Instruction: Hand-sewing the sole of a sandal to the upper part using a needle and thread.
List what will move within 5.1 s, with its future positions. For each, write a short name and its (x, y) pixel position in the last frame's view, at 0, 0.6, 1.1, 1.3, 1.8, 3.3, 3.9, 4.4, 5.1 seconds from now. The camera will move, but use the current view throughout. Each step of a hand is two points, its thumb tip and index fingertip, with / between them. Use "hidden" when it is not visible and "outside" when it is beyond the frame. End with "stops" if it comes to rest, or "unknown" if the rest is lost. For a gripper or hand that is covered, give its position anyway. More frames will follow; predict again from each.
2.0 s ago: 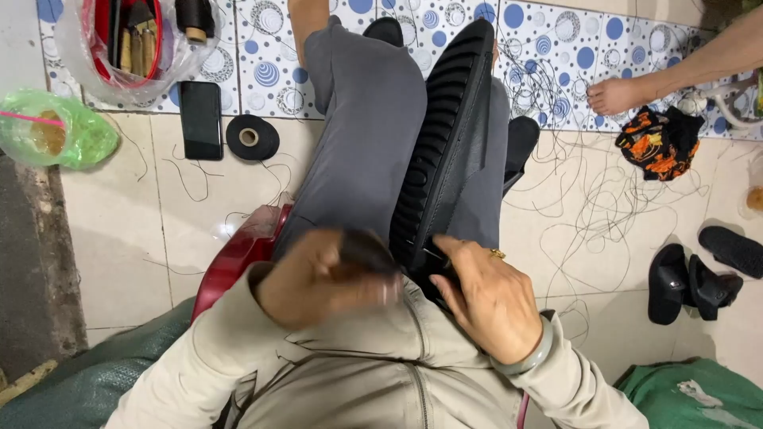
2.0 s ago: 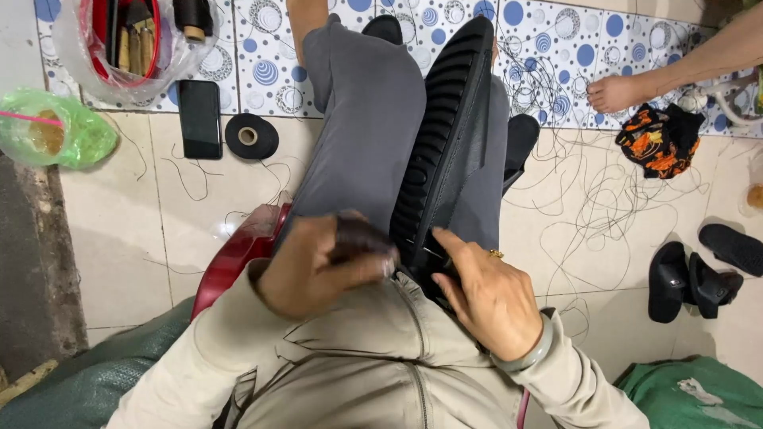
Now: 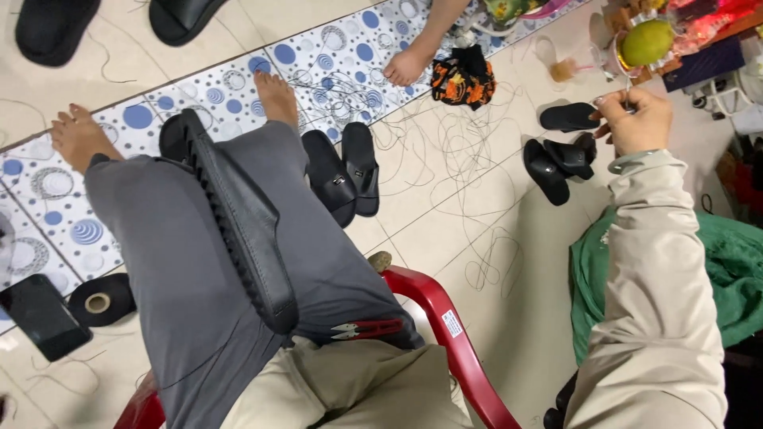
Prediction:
black ridged-sole sandal: (232, 220) (232, 220) (236, 217) (244, 210) (242, 212) (235, 220) (237, 217) (237, 216) (212, 229)
wooden-handled sewing awl: (628, 102) (548, 144) (305, 303) (303, 299) (290, 302) (371, 281) (306, 301) (304, 298) (299, 293)
black sewing thread strand: (405, 244) (343, 275) (150, 362) (150, 362) (150, 362) (309, 287) (292, 314) (310, 310) (241, 281)
left hand: (77, 399)/(101, 350) (142, 387)/(104, 378) (284, 296)/(214, 272) (298, 327)/(216, 270) (275, 324)/(218, 274) (282, 322)/(239, 289) (284, 334)/(245, 305) (286, 330)/(244, 305) (178, 213)/(180, 255)
right hand: (599, 96)/(602, 109) (537, 156)/(548, 135) (313, 315)/(276, 303) (310, 313)/(274, 301) (295, 314)/(278, 304) (373, 284)/(332, 259) (312, 303)/(309, 305) (335, 302)/(336, 313) (277, 309)/(290, 318)

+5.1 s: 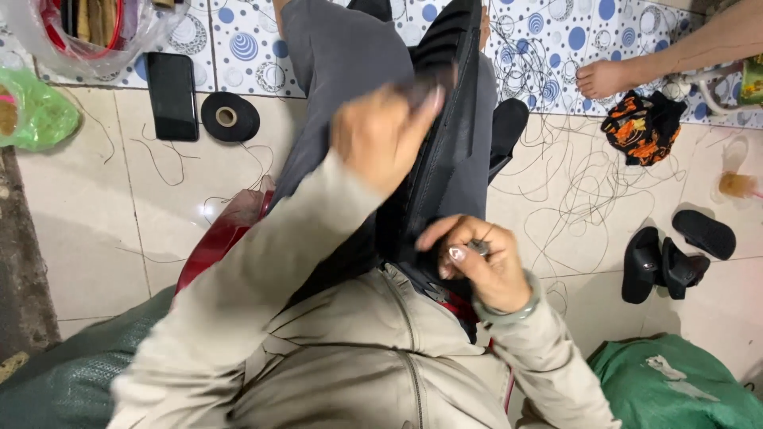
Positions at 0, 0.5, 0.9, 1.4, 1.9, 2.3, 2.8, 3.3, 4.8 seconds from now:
wooden-handled sewing awl: (477, 248) (513, 239) (460, 242) (459, 240) (447, 242) (439, 239) (442, 243) (478, 249) (525, 232)
black sewing thread strand: (417, 197) (331, 172) (297, 186) (297, 186) (297, 186) (297, 186) (397, 223) (439, 237) (466, 227)
left hand: (439, 101)/(398, 139) (264, 75)/(265, 91) (408, 275)/(389, 178) (404, 259)/(394, 179) (390, 250)/(390, 181) (399, 248)/(391, 178) (385, 222)/(366, 241) (415, 252)/(413, 201) (422, 259)/(410, 208)
right hand: (451, 248)/(447, 261) (506, 241)/(494, 217) (461, 259)/(439, 225) (456, 256)/(432, 226) (440, 258)/(429, 208) (426, 257)/(429, 203) (434, 252)/(426, 208) (483, 261)/(452, 211) (485, 226)/(479, 220)

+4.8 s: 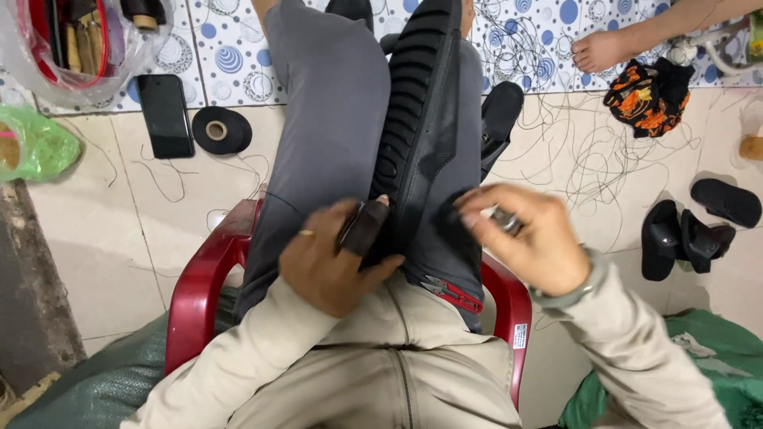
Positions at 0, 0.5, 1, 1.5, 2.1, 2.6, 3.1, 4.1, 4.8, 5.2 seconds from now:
wooden-handled sewing awl: (505, 220) (491, 275) (727, 247) (456, 256) (573, 192) (447, 231) (448, 235) (433, 230) (417, 222) (430, 229)
black sewing thread strand: (435, 220) (430, 256) (472, 242) (399, 202) (320, 175) (271, 182) (271, 182) (356, 329) (363, 217) (375, 209)
left hand: (400, 256)/(382, 206) (404, 240)/(425, 233) (381, 241)/(375, 215) (385, 149)/(358, 162) (227, 72)/(216, 77) (400, 230)/(372, 179) (385, 249)/(376, 181) (381, 319)/(390, 306) (360, 247)/(358, 247) (373, 206)/(374, 194)
right hand: (465, 217)/(458, 211) (452, 274)/(454, 281) (686, 259)/(705, 252) (440, 258)/(436, 232) (540, 201)/(546, 179) (447, 246)/(422, 216) (451, 243)/(414, 216) (423, 234)/(415, 198) (417, 239)/(401, 203) (420, 237)/(414, 194)

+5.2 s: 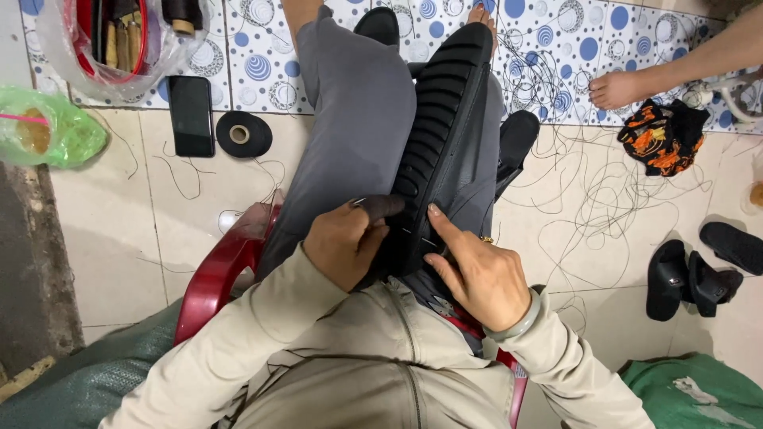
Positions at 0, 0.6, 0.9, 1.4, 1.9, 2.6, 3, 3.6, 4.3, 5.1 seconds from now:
wooden-handled sewing awl: (444, 248) (447, 254) (442, 253) (441, 251) (507, 262) (476, 248) (479, 258) (498, 255) (523, 251) (460, 244)
black sewing thread strand: (397, 226) (395, 275) (312, 203) (396, 240) (446, 245) (438, 249) (432, 266) (457, 264) (360, 154) (318, 169)
left hand: (389, 221)/(392, 209) (427, 364)/(384, 371) (389, 257)/(376, 251) (396, 267)/(388, 265) (417, 271)/(414, 202) (428, 274)/(386, 275) (424, 273)/(387, 271) (366, 291)/(312, 285) outside/(336, 20) (406, 262)/(393, 190)
right hand: (432, 255)/(430, 213) (430, 278)/(432, 304) (433, 262)/(444, 243) (432, 256)/(430, 214) (507, 276)/(484, 230) (448, 260)/(448, 244) (445, 269)/(440, 265) outside/(742, 346) (500, 241)/(507, 265) (457, 260)/(438, 227)

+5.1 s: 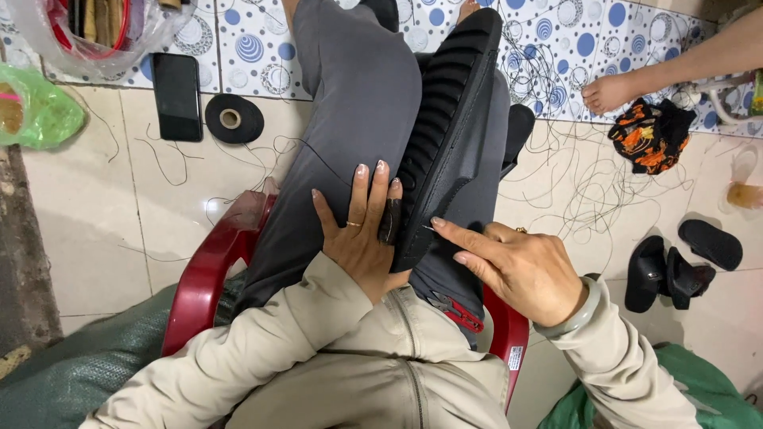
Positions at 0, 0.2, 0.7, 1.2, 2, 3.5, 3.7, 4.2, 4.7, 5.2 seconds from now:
wooden-handled sewing awl: (465, 241) (476, 244) (445, 235) (446, 240) (446, 238) (482, 248) (469, 259) (701, 266) (500, 239) (473, 233)
black sewing thread strand: (320, 158) (320, 158) (320, 158) (402, 242) (401, 215) (428, 248) (427, 254) (469, 240) (361, 141) (314, 158)
left hand: (407, 257)/(397, 184) (407, 271)/(398, 185) (400, 256)/(395, 183) (397, 289)/(397, 296) (406, 248)/(401, 225) (425, 273)/(393, 245) (426, 269)/(392, 248) (363, 282)/(333, 271) outside/(345, 18) (404, 260)/(363, 147)
right hand: (462, 257)/(443, 223) (458, 256)/(439, 219) (430, 243)/(436, 224) (441, 246)/(436, 208) (445, 250)/(434, 214) (442, 249)/(439, 255) (448, 272)/(449, 270) (639, 235)/(666, 202) (487, 227)/(497, 252) (473, 250)/(456, 215)

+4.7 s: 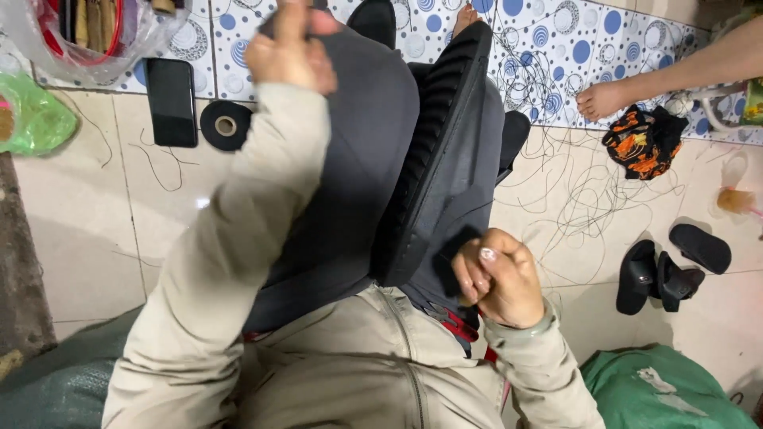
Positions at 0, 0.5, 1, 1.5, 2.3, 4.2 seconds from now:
black ridged-sole sandal: (434, 153) (439, 158) (443, 155) (442, 153) (443, 160) (425, 218)
wooden-handled sewing awl: (495, 260) (468, 251) (461, 250) (443, 245) (438, 247) (629, 268)
black sewing thread strand: (358, 161) (309, 176) (309, 176) (309, 176) (392, 263) hidden
left hand: outside/(342, 34) (399, 276)/(360, 165) (403, 285)/(392, 200) (394, 270)/(390, 197) (396, 312)/(396, 300) (344, 344)/(318, 349)
right hand: (482, 247)/(491, 272) (468, 268)/(451, 233) (460, 264)/(440, 232) (436, 258)/(423, 233) (435, 253)/(430, 213) (598, 294)/(592, 259)

